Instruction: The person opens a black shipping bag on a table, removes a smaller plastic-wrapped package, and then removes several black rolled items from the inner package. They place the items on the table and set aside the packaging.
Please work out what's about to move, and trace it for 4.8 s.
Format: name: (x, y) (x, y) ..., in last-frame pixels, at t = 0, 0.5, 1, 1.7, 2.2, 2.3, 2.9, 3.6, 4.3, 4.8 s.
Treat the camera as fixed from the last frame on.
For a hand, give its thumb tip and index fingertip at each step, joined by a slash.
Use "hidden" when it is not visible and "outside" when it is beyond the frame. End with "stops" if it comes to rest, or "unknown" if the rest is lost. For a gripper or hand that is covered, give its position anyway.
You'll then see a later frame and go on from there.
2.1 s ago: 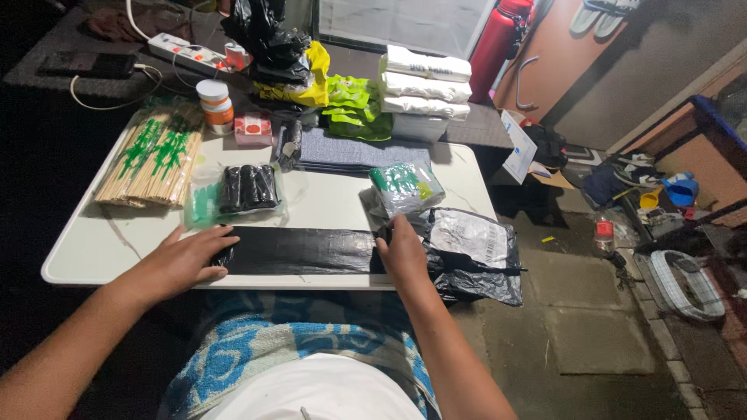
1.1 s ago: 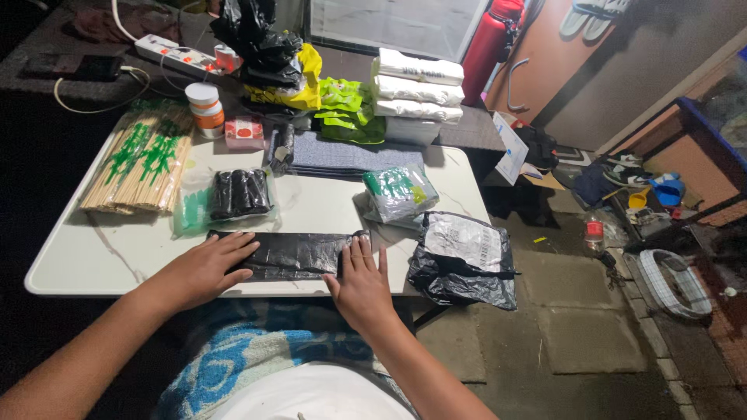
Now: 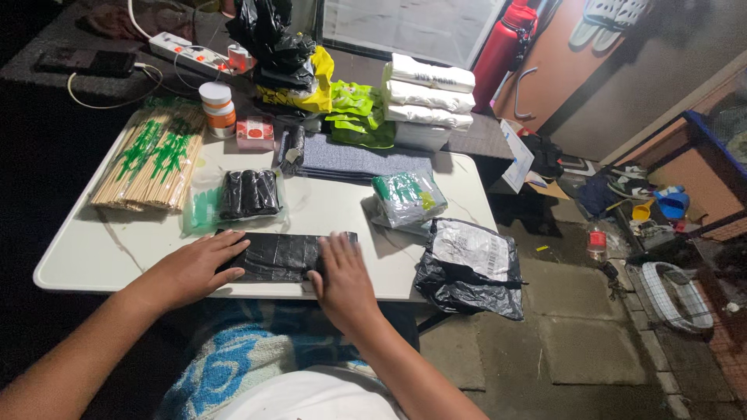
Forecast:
black garbage bag roll: (289, 257) (288, 258) (275, 256) (262, 256) (265, 256) (259, 255) (252, 255) (295, 264) (321, 263) (307, 262)
left hand: (241, 273)/(247, 239) (237, 273)/(242, 241) (225, 274)/(234, 235) (217, 275)/(225, 234) (216, 275)/(224, 234) (216, 275)/(224, 234) (206, 275)/(214, 234) (223, 272)/(225, 232) (279, 277)/(284, 241) (274, 279)/(279, 239)
right hand: (312, 272)/(326, 238) (319, 277)/(334, 246) (303, 280)/(311, 244) (269, 289)/(276, 254) (300, 286)/(304, 248) (286, 288)/(290, 250) (286, 284)/(280, 236) (331, 293)/(318, 248) (344, 296)/(364, 246) (295, 294)/(313, 255)

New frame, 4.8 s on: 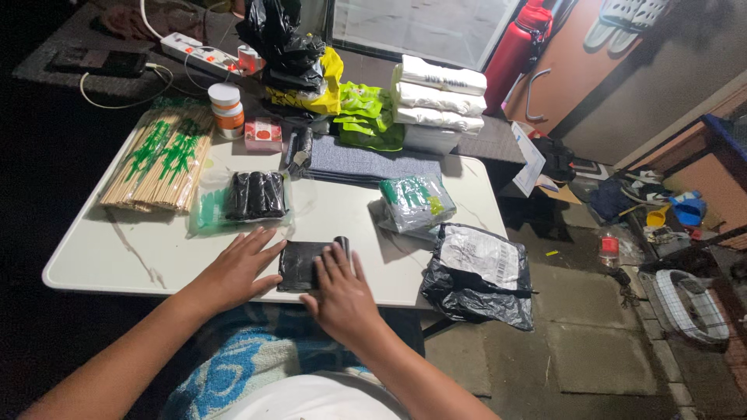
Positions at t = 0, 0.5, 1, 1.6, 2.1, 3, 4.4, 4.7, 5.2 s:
black garbage bag roll: (313, 264) (315, 260) (300, 254) (297, 261) (291, 254) (282, 259) (334, 222) (328, 195) (322, 155)
left hand: (279, 280)/(286, 239) (278, 278)/(283, 239) (277, 278)/(279, 236) (274, 282)/(274, 233) (264, 263)/(272, 233) (283, 249)/(284, 236) (316, 228)/(318, 226) (312, 208)/(313, 205) (257, 207)/(236, 171)
right hand: (300, 296)/(319, 256) (333, 284)/(339, 246) (289, 290)/(296, 256) (316, 286)/(312, 252) (295, 293)/(285, 265) (295, 296)/(282, 274) (352, 207)/(356, 195) (346, 180)/(352, 168) (324, 138)/(333, 136)

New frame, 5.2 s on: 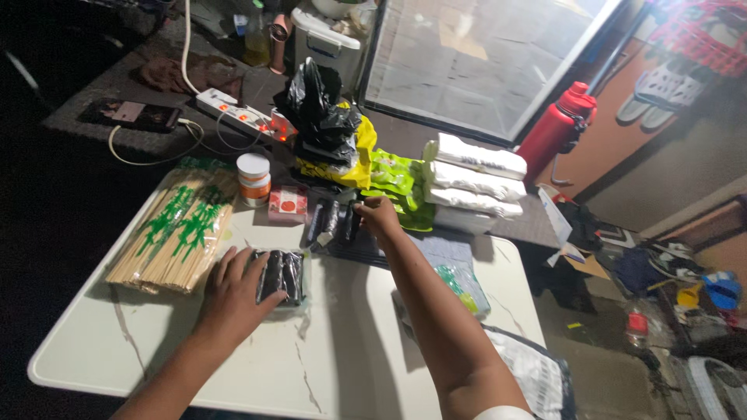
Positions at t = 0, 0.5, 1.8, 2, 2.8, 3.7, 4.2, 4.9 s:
black garbage bag roll: (293, 276) (312, 284) (334, 298) (341, 298) (378, 317) (359, 311) (374, 313) (372, 312)
black garbage bag roll: (273, 275) (294, 282) (322, 308) stops
black garbage bag roll: (258, 268) (280, 284) (308, 307) (311, 310) hidden hidden hidden hidden
clear and green plastic wrapper: (259, 282) (289, 286) (302, 309) (304, 309) (289, 312) stops
left hand: (282, 294)/(265, 253) (299, 309)/(279, 258) (321, 339)/(303, 280) (320, 339)/(313, 286) (361, 304)/(363, 272) (344, 295)/(337, 303) (359, 326)/(362, 291) (356, 320)/(355, 297)
right hand: (355, 206)/(364, 202) (356, 207)/(361, 207) (331, 298)/(348, 305) (337, 296)/(346, 301) (389, 306)/(370, 311) (376, 347)/(387, 290) (383, 319)/(380, 305) (392, 314)/(385, 304)

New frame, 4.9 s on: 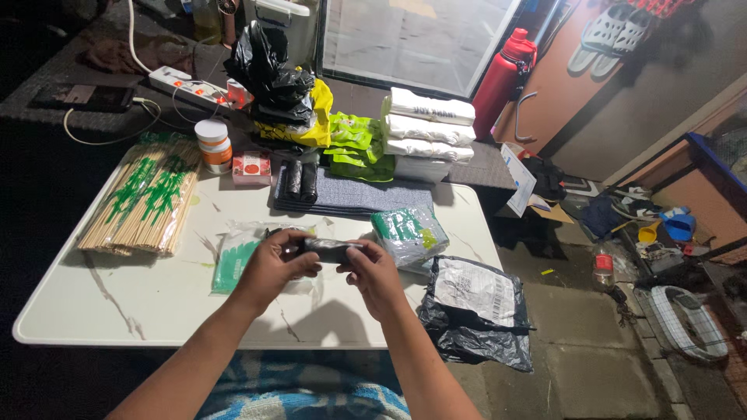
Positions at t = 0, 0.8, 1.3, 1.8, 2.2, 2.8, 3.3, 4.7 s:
black garbage bag roll: (330, 250) (326, 255) (317, 255) (319, 239) (327, 173) (323, 182) stops
black garbage bag roll: (280, 238) (280, 238) (280, 238) (280, 238) (280, 238) (280, 238) (280, 238) (311, 267)
black garbage bag roll: hidden (260, 247) (260, 247) (260, 247) (260, 247) (260, 247) (260, 247) (287, 269)
clear and green plastic wrapper: (250, 259) (250, 259) (250, 259) (250, 259) (250, 259) (250, 259) (263, 245) (269, 268)
left hand: (315, 256)/(314, 239) (329, 252)/(326, 231) (302, 237)/(302, 237) (312, 218)/(307, 217) (313, 184)/(315, 173) (296, 196)/(297, 182) (279, 233)/(279, 211) (298, 302)/(278, 245)
right hand: (350, 251)/(345, 245) (340, 260)/(326, 268) (341, 266)/(326, 262) (323, 254)/(327, 239) (330, 181)/(332, 177) (325, 187)/(330, 189) (319, 240)/(315, 237) (311, 266)/(323, 261)

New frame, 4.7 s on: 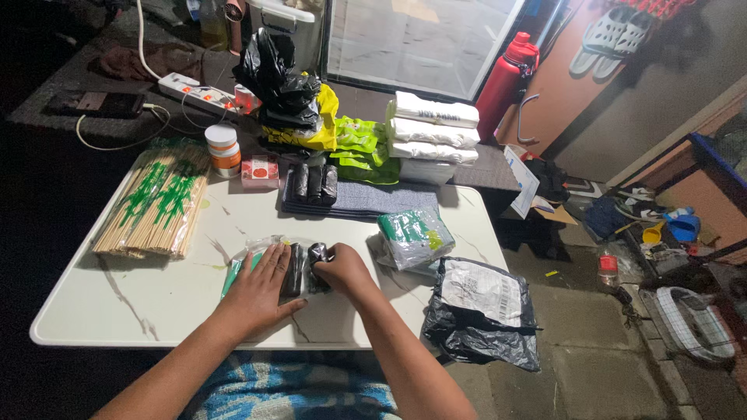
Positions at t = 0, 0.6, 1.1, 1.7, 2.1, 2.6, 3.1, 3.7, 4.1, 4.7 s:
black garbage bag roll: (317, 267) (360, 246) (335, 264) (335, 259) (338, 262) (336, 256) (333, 258) (338, 252) (349, 195) (340, 189)
black garbage bag roll: (294, 270) (278, 260) hidden hidden hidden hidden hidden (267, 256) stops
clear and green plastic wrapper: (275, 270) (259, 269) (245, 273) stops
left hand: (304, 302)/(284, 247) (289, 262)/(270, 227) (324, 243)/(326, 234) (315, 247)/(315, 244) (314, 249)/(317, 238) (313, 257)/(315, 240) (311, 250)/(316, 247) (320, 261)/(319, 252) (339, 211)/(332, 206) (338, 207)/(342, 206)
right hand: (317, 268)/(328, 263) (363, 251)/(356, 239) (341, 266)/(338, 254) (352, 265)/(341, 261) (358, 262)/(349, 255) (359, 264)/(352, 255) (353, 266)/(352, 252) (362, 251)/(362, 244) (368, 183)/(367, 180) (348, 176)/(350, 172)

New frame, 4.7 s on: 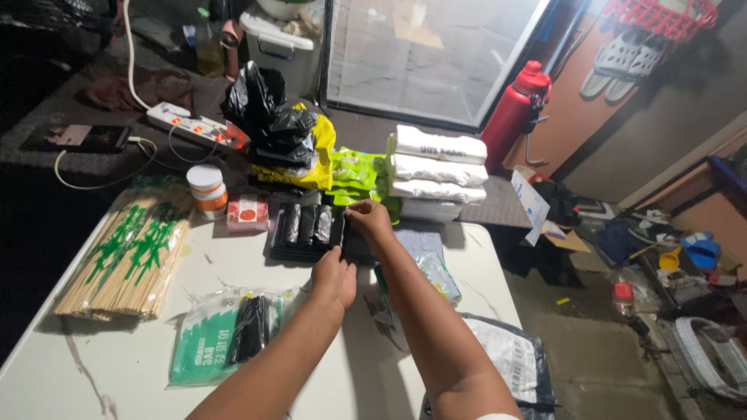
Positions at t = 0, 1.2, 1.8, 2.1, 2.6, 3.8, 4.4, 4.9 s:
black garbage bag roll: (249, 328) (249, 328) (278, 336) (281, 335) (317, 337) (330, 349) (343, 345) (346, 364)
clear and green plastic wrapper: (230, 335) (245, 327) (238, 337) (239, 334) (245, 337) (221, 333) stops
left hand: (336, 246)/(341, 242) (248, 302)/(249, 274) (266, 352)/(268, 308) (268, 352)/(266, 308) (271, 345)/(249, 301) (332, 325)/(330, 304) (323, 331)/(331, 319) (320, 324)/(325, 324)
right hand: (347, 211)/(349, 207) (316, 302)/(309, 293) (295, 326)/(299, 301) (279, 337)/(302, 309) (323, 338)/(337, 318) (341, 341)/(341, 315) (358, 328)/(360, 313) (345, 356)/(349, 331)

